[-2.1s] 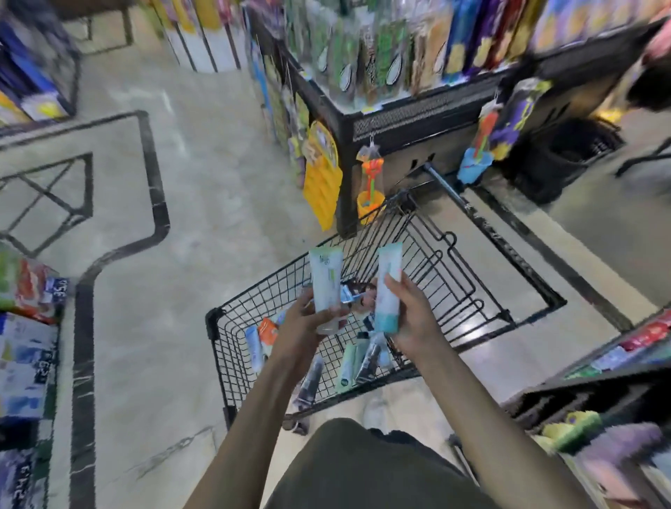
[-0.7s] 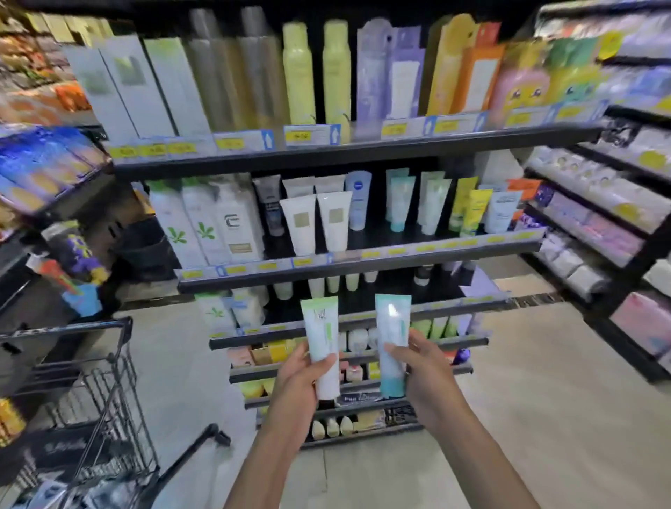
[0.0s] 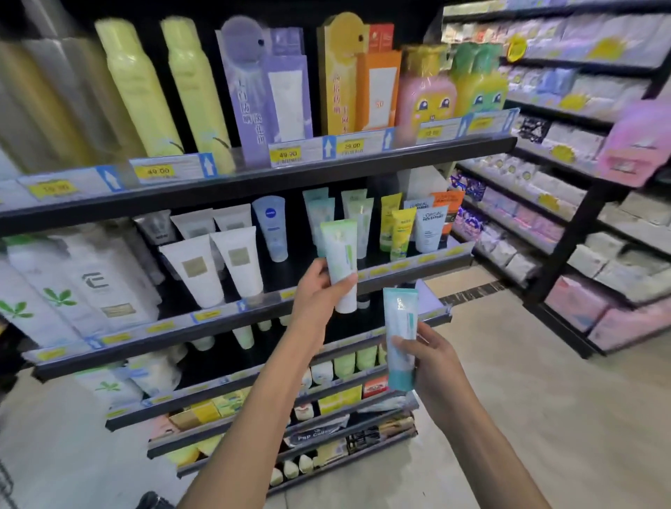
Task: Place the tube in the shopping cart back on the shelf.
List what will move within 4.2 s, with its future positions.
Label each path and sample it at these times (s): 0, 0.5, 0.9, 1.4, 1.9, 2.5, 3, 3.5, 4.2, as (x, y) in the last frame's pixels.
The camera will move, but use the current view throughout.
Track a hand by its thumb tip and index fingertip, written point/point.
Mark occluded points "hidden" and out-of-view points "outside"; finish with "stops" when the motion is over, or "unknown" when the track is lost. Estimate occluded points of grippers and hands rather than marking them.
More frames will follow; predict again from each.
white tube with pale green top: (342, 262) (367, 223) (371, 234) stops
light blue tube with teal cap: (401, 338) (419, 305) (427, 301) (424, 301) (358, 268) (325, 238) (326, 234) (325, 230) (331, 235)
left hand: (355, 278)/(343, 261) (378, 238)/(366, 224) (382, 252)/(369, 235) (383, 252)/(367, 233) (315, 293)/(299, 274) (305, 303)/(297, 292) (305, 304)/(297, 293) (306, 302)/(298, 292) (266, 428)/(240, 415)
right hand: (393, 343)/(393, 322) (408, 310)/(407, 296) (417, 308)/(414, 294) (409, 306)/(409, 295) (342, 273)/(353, 258) (313, 247)/(327, 236) (318, 248)/(332, 239) (321, 249)/(335, 245) (318, 407)/(307, 382)

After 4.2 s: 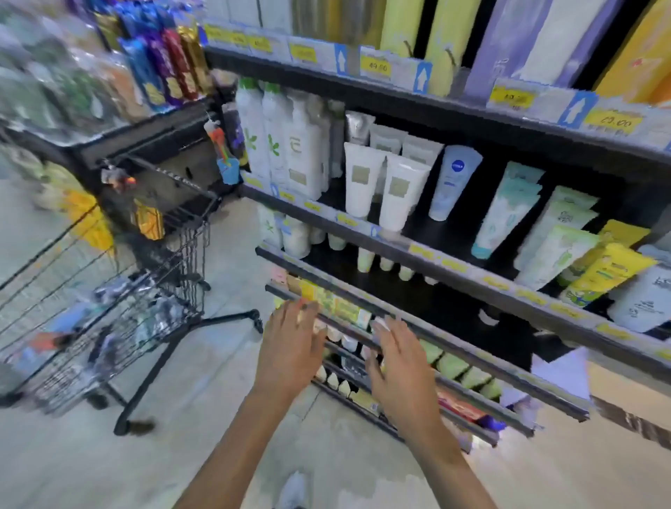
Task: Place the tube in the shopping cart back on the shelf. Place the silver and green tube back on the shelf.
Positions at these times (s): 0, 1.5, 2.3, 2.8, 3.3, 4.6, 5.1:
silver tube with blue band: hidden (105, 351) (105, 351) (109, 346) (110, 342) outside (16, 241)
green tube with dark round logo: hidden (133, 325) (133, 325) (134, 338) (123, 329) (59, 222) (82, 240)
left hand: (323, 329)/(315, 306) (14, 318)/outside (66, 332)/(69, 330) (103, 345)/(98, 350) (105, 345)/(102, 348) outside (3, 232)/(23, 238)
right hand: (369, 354)/(376, 329) (96, 297)/(98, 290) (109, 305)/(109, 306) (143, 325)/(134, 326) (137, 317)/(129, 314) (46, 237)/(59, 225) (67, 245)/(85, 239)

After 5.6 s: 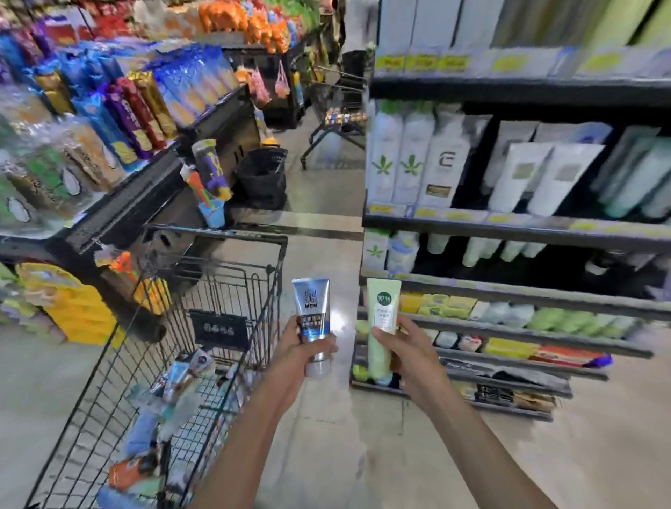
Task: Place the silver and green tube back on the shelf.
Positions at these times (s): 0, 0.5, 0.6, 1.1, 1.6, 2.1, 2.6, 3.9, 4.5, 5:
silver tube with blue band: (313, 323) (445, 305) (457, 284) (475, 196) (472, 171) (471, 160) (459, 177) (448, 166) stops
green tube with dark round logo: (382, 327) (552, 345) (569, 343) (588, 288) (593, 261) (605, 251) (601, 254) (611, 260) (619, 257) (617, 263)
left hand: (335, 348)/(323, 323) (492, 333)/(473, 306) (508, 318)/(487, 289) (521, 202)/(494, 170) (514, 166)/(498, 150) (518, 147)/(510, 123) (494, 152)/(498, 133) (480, 131)/(489, 131) (482, 132)/(489, 112) (489, 214)/(482, 204)
right hand: (373, 334)/(377, 320) (540, 350)/(540, 336) (557, 347)/(555, 332) (575, 292)/(573, 280) (582, 262)/(577, 252) (596, 255)/(591, 244) (591, 257)/(586, 246) (601, 264)/(599, 254) (609, 261)/(606, 250) (598, 267)/(601, 256)

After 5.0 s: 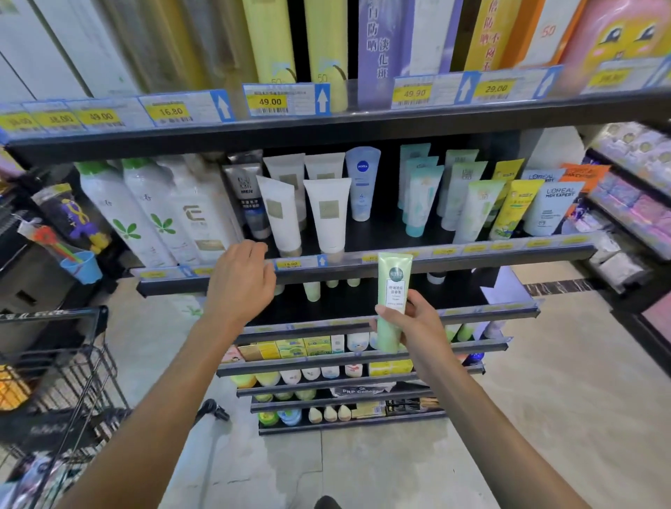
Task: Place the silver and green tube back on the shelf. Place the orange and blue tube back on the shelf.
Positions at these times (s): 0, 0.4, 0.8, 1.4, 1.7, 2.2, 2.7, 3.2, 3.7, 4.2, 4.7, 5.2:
green tube with dark round logo: (392, 301) (365, 322) (353, 301) (338, 291) (333, 287) (336, 283) (333, 284) (330, 292) stops
left hand: (264, 266)/(259, 253) (272, 281)/(261, 259) (271, 283)/(259, 256) (272, 282)/(259, 255) (271, 281)/(259, 255) (271, 280)/(259, 255) (270, 283)/(260, 255) (251, 349)/(237, 315) outside outside outside outside
right hand: (375, 309)/(385, 292) (351, 332)/(363, 318) (339, 313)/(351, 301) (328, 300)/(344, 288) (325, 290)/(339, 278) (327, 286)/(340, 273) (327, 294)/(341, 282) (315, 364)/(317, 340) outside/(169, 482) outside outside outside

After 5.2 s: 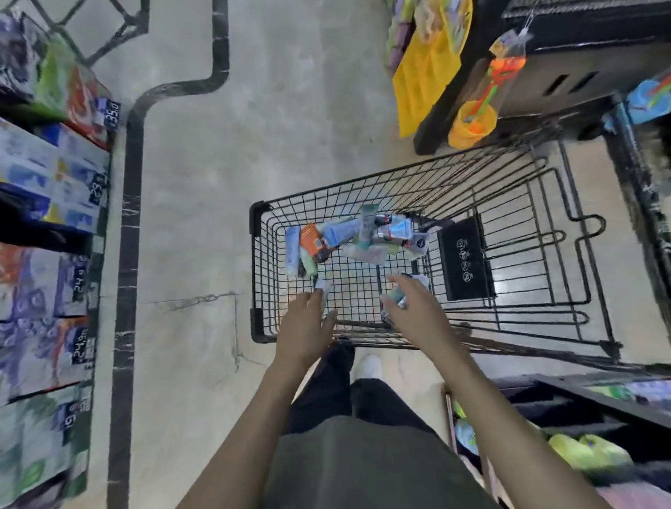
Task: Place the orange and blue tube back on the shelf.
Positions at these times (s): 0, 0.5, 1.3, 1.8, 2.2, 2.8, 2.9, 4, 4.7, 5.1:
orange L'Oreal tube: (313, 242) (313, 242) (319, 246) (324, 237) (379, 236) (491, 473) outside outside outside hidden
light blue tube with teal cap: (366, 226) (366, 226) (372, 232) (395, 224) (460, 269) outside outside outside outside hidden
left hand: (333, 309)/(321, 295) (326, 250)/(315, 250) (327, 257)/(326, 251) (338, 254)/(336, 237) (390, 269)/(393, 249) outside outside outside outside unknown
right hand: (383, 296)/(387, 278) (360, 237)/(375, 229) (368, 236)/(371, 225) (390, 230)/(391, 215) (442, 279)/(453, 254) outside outside outside unknown

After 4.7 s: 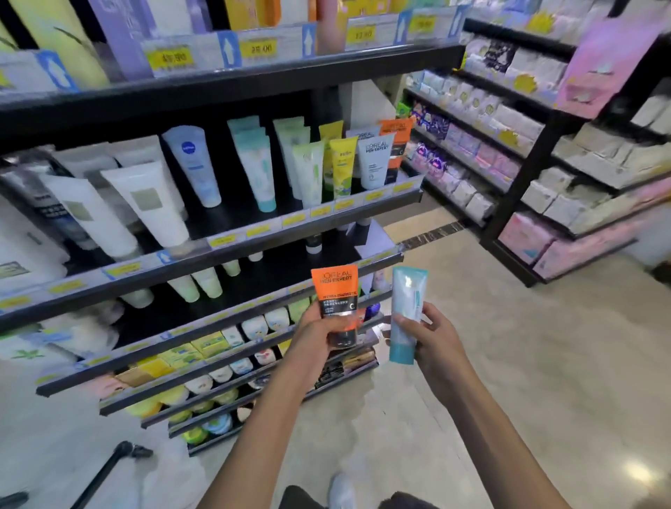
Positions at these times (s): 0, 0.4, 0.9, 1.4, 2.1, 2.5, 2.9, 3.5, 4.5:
orange L'Oreal tube: (338, 304) (386, 228) (424, 140) (419, 148) (405, 154) stops
light blue tube with teal cap: (406, 314) (448, 264) (491, 231) (501, 228) (501, 231) (496, 235) (463, 240) (368, 237) (259, 175)
left hand: (358, 323)/(352, 303) (400, 229)/(395, 215) (442, 146)/(433, 123) (426, 132)/(426, 115) (410, 128)/(416, 126) (412, 128)/(415, 114) (396, 224)/(387, 219) (278, 265)/(264, 257) (235, 253)/(226, 230)
right hand: (395, 319)/(398, 305) (430, 273)/(431, 262) (466, 240)/(469, 228) (473, 239)/(478, 228) (474, 241)/(476, 231) (470, 245)/(473, 235) (443, 252)/(441, 238) (353, 252)/(349, 237) (251, 189)/(266, 174)

